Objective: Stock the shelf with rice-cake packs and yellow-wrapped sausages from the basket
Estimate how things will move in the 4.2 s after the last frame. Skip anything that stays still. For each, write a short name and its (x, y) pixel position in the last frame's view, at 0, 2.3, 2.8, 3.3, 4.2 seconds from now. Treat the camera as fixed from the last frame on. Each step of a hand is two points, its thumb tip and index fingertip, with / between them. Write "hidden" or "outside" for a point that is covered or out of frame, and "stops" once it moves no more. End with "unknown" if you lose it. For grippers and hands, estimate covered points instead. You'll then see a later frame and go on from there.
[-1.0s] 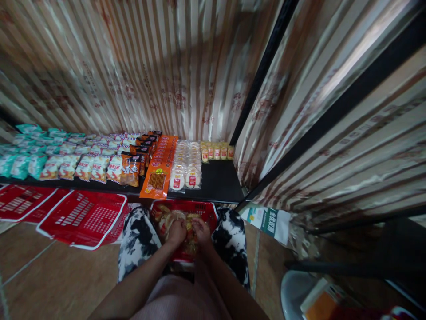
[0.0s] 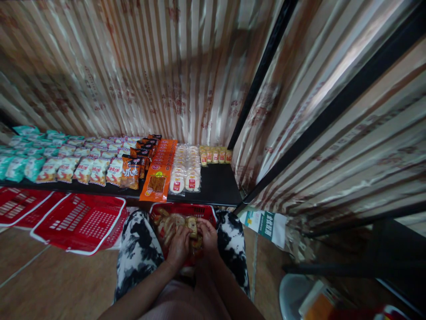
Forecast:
small yellow snack pack with red label: (192, 228) (196, 219) (200, 219) (203, 216) (209, 202)
left hand: (187, 234)/(193, 234) (186, 216)/(189, 214) (190, 216)/(192, 214) unknown
right hand: (199, 222)/(197, 221) (203, 224)/(201, 221) (206, 217)/(202, 221) (207, 210)/(207, 216) (211, 206)/(212, 201)

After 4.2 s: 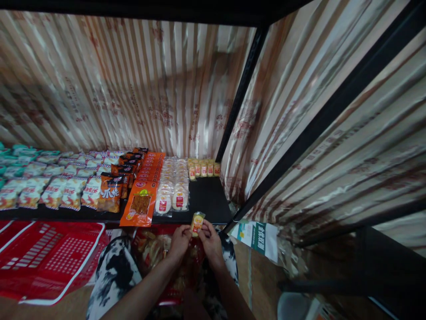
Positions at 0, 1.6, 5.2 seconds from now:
small yellow snack pack with red label: (197, 223) (203, 180) (197, 173)
left hand: (192, 231)/(193, 229) (204, 186)/(206, 185) unknown
right hand: (199, 228)/(199, 221) (205, 188)/(205, 184) unknown

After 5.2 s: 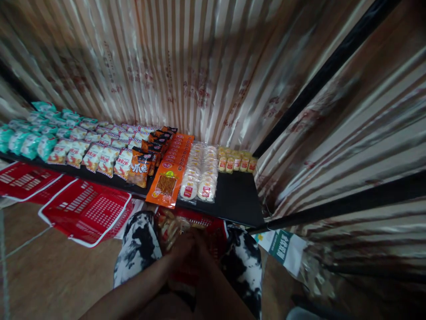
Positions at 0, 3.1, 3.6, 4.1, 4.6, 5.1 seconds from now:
small yellow snack pack with red label: hidden (191, 232) (201, 233) (212, 234) (217, 224) (226, 219)

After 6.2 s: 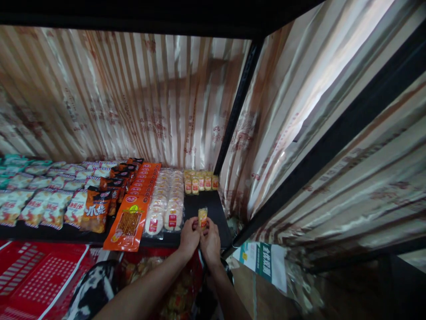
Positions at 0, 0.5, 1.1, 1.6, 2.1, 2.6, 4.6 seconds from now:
small yellow snack pack with red label: (203, 219) (205, 205) (206, 192) (205, 187) (202, 186) (202, 186) (199, 188)
right hand: (202, 227)/(206, 218) (205, 213)/(207, 206) (206, 200)/(209, 194) (204, 194)/(207, 191) (203, 194)/(204, 190) (202, 197)/(202, 189) (172, 267)/(164, 259)

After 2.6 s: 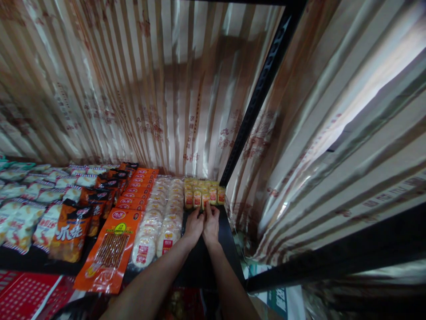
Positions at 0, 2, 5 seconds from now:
left hand: (202, 216)/(202, 208) outside outside
right hand: (205, 214)/(204, 204) (163, 315)/(154, 301) unknown

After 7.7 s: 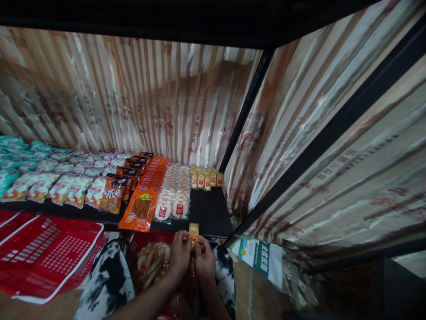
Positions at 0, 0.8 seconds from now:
small yellow snack pack with red label: (193, 234) (209, 214)
left hand: (188, 242)/(190, 238) (201, 219)/(206, 216)

